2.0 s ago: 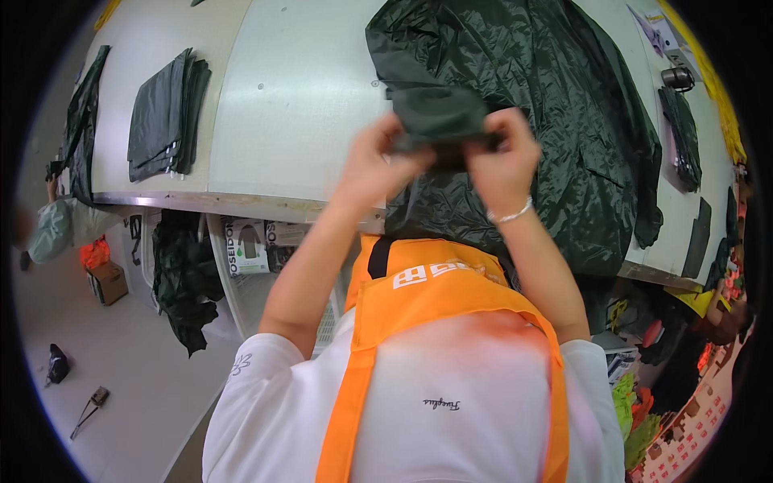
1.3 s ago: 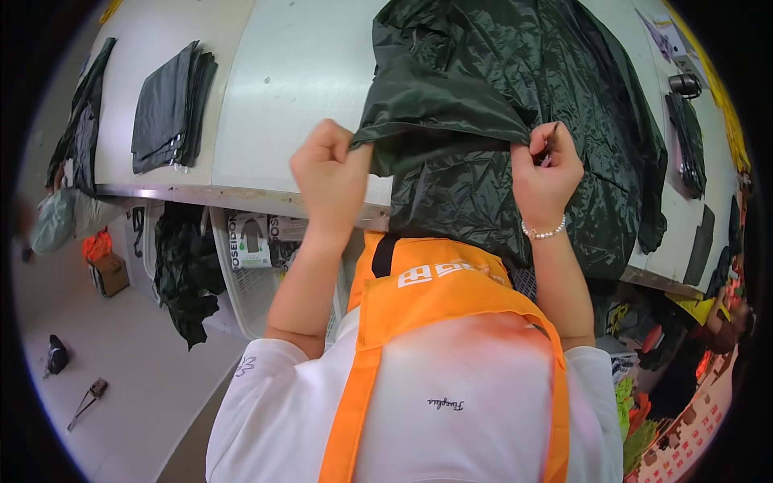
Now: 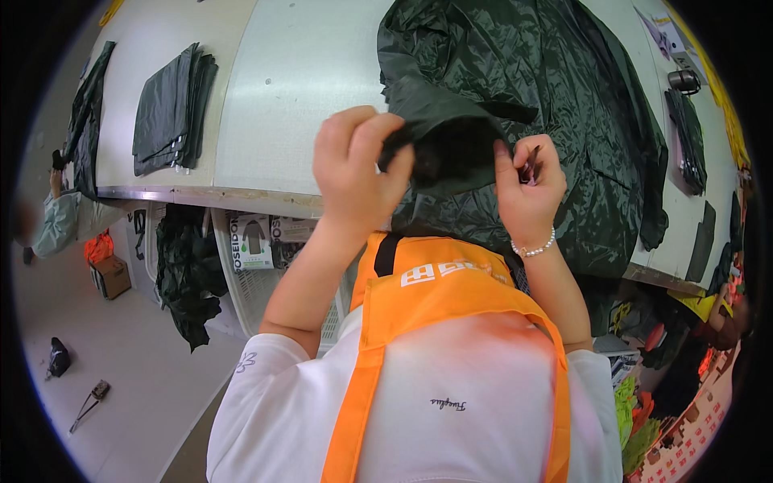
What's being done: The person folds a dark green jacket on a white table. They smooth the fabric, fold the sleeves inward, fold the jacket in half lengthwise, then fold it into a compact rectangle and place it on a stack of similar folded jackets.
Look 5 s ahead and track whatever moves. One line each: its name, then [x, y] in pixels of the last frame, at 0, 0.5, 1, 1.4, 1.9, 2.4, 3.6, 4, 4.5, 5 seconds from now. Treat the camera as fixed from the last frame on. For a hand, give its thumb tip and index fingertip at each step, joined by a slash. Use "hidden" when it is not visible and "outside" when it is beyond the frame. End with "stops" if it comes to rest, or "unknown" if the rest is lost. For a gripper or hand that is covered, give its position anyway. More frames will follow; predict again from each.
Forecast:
small metal thread snips: [531, 165] [471, 156] [442, 161] [510, 177] [605, 185] [610, 179] [625, 143] [578, 134] [602, 142] [673, 227]
left hand: [396, 143]/[393, 122] [412, 154]/[405, 153] [406, 159]/[399, 160] [267, 176]/[248, 134] [528, 222]/[532, 186] [537, 210]/[533, 180] [567, 117]/[553, 116] [571, 119]/[559, 121] [570, 118]/[560, 119] [564, 140]/[558, 134]
right hand: [495, 149]/[515, 161] [473, 164]/[480, 152] [450, 166]/[459, 152] [517, 181]/[513, 172] [611, 190]/[612, 169] [613, 182]/[614, 169] [620, 147]/[627, 136] [577, 143]/[582, 137] [602, 149]/[604, 140] [670, 223]/[673, 218]

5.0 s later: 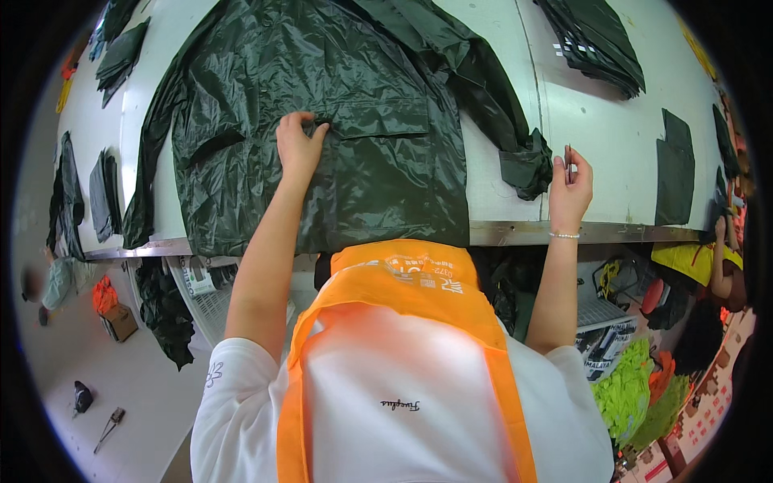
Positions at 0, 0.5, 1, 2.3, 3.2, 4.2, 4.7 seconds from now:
dark green rain jacket: [316, 121] [305, 104] [306, 106] [325, 116] [313, 135] [313, 123] [312, 125]
small metal thread snips: [569, 164] [357, 122] [359, 117] [570, 186] [539, 193] [497, 182] [501, 174]
left hand: [321, 124]/[312, 122] [327, 132]/[323, 126] [328, 138]/[325, 138] [492, 179]/[516, 138] [441, 201]/[455, 185] [488, 142]/[485, 143] [486, 136]/[485, 141]
right hand: [559, 158]/[566, 150] [359, 125]/[353, 113] [364, 120]/[355, 111] [547, 175]/[554, 170] [509, 183]/[506, 185] [492, 192]/[510, 173] [495, 181]/[502, 172]

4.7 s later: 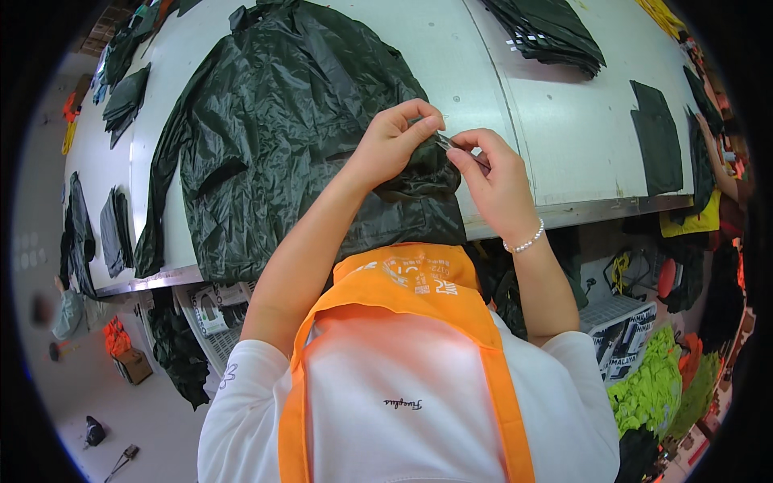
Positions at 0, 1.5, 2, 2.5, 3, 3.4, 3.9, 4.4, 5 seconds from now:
small metal thread snips: [457, 149] [473, 185] [452, 166] [458, 157] [428, 170] [422, 171] [420, 172] [418, 179] [440, 189]
left hand: [437, 120]/[439, 127] [399, 168]/[398, 164] [403, 176]/[410, 167] [416, 170]/[410, 169] [399, 154]/[399, 154] [395, 155]/[395, 156] [397, 155]/[397, 157] [397, 153]/[396, 156] [364, 163]/[362, 166]
right hand: [452, 155]/[458, 148] [432, 193]/[441, 165] [423, 163]/[426, 161] [430, 160]/[432, 148] [429, 181]/[432, 171] [419, 175]/[423, 169] [420, 180]/[423, 173] [414, 185]/[417, 175] [420, 195]/[431, 182]

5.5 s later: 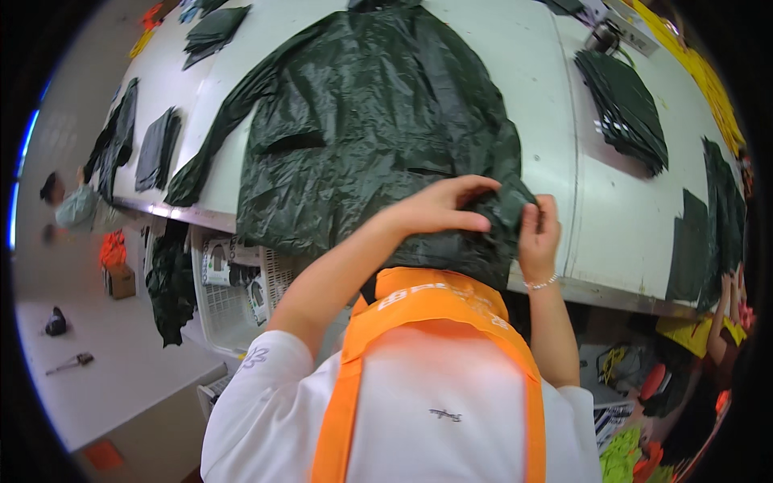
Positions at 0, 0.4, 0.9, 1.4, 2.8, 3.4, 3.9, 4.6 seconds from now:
dark green rain jacket: [368, 133] [369, 141] [388, 143] [392, 145] [395, 151] [375, 135] [401, 123] [388, 115]
small metal thread snips: [539, 217] [506, 227] [577, 232] [580, 250] [535, 253] hidden hidden hidden
left hand: [486, 230]/[495, 184] [470, 146]/[464, 146] [492, 211]/[483, 202] [484, 214]/[492, 200] [503, 237]/[504, 239] [324, 241]/[310, 211] [371, 104]/[358, 81] [365, 150]/[364, 132]
right hand: [524, 201]/[525, 207] [473, 226]/[490, 220] [536, 225]/[546, 224] [559, 235]/[575, 233] [525, 258]/[529, 246] [448, 264]/[447, 236] [493, 107]/[499, 92] [441, 154]/[441, 143]

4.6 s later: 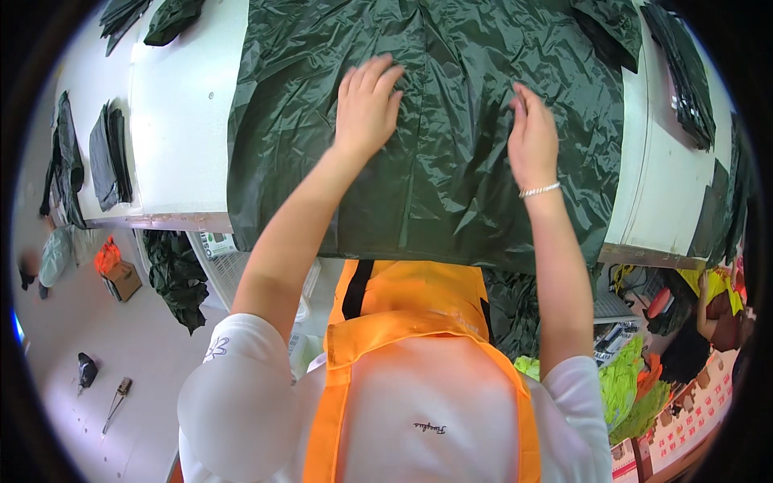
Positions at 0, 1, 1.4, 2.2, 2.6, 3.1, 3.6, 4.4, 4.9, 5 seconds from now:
dark green rain jacket: [429, 97] [429, 97] [429, 97] [429, 97] [412, 24] [422, 33] stops
small metal thread snips: hidden [434, 72] [430, 45] [432, 58] [456, 45] [476, 52] [477, 51] [453, 67] [457, 53] [457, 51]
left hand: [402, 94]/[398, 70] [382, 91]/[388, 95] [415, 104]/[420, 109] [425, 119]/[427, 123] [442, 168]/[442, 172] [357, 37]/[359, 42] [433, 52]/[433, 40] outside [424, 65]/[413, 48] [429, 70]/[414, 48]
right hand: [516, 107]/[514, 90] [428, 77]/[446, 64] [430, 55]/[442, 44] [433, 65]/[442, 57] [441, 45]/[457, 47] [459, 47]/[470, 46] [458, 48]/[468, 46] [438, 63]/[447, 58] [426, 59]/[438, 64] [426, 57]/[436, 61]

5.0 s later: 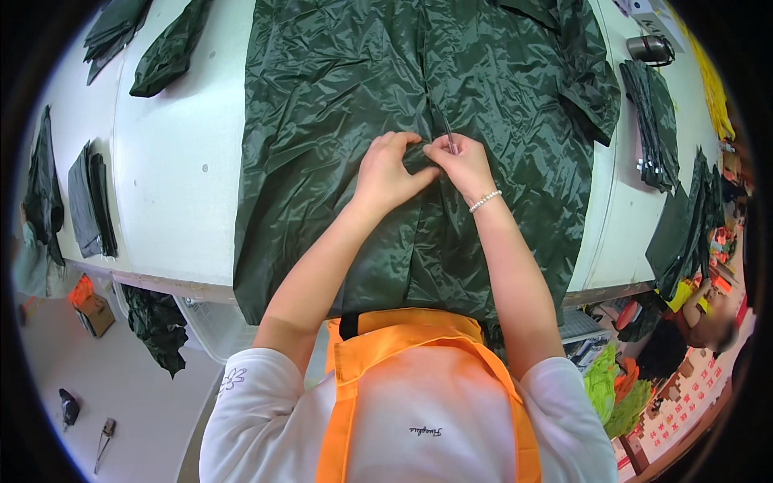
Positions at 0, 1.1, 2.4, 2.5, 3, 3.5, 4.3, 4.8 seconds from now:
dark green rain jacket: [417, 121] [440, 60] [421, 84] [421, 83] [420, 91] [427, 79] [427, 79] [429, 175]
small metal thread snips: [452, 142] [442, 131] [448, 128] [448, 128] [434, 127] [435, 131] [509, 258] [520, 311]
left hand: [426, 164]/[414, 141] [403, 155]/[410, 135] [423, 135]/[418, 124] [426, 129]/[422, 122] [415, 115]/[415, 117] [406, 118]/[405, 121] [303, 328]/[284, 321] [327, 323]/[302, 307]
right hand: [423, 148]/[431, 151] [428, 130]/[427, 138] [427, 124]/[430, 132] [430, 123]/[434, 130] [434, 135]/[444, 131] [438, 138]/[449, 134] [502, 265]/[512, 256] [515, 314]/[521, 306]

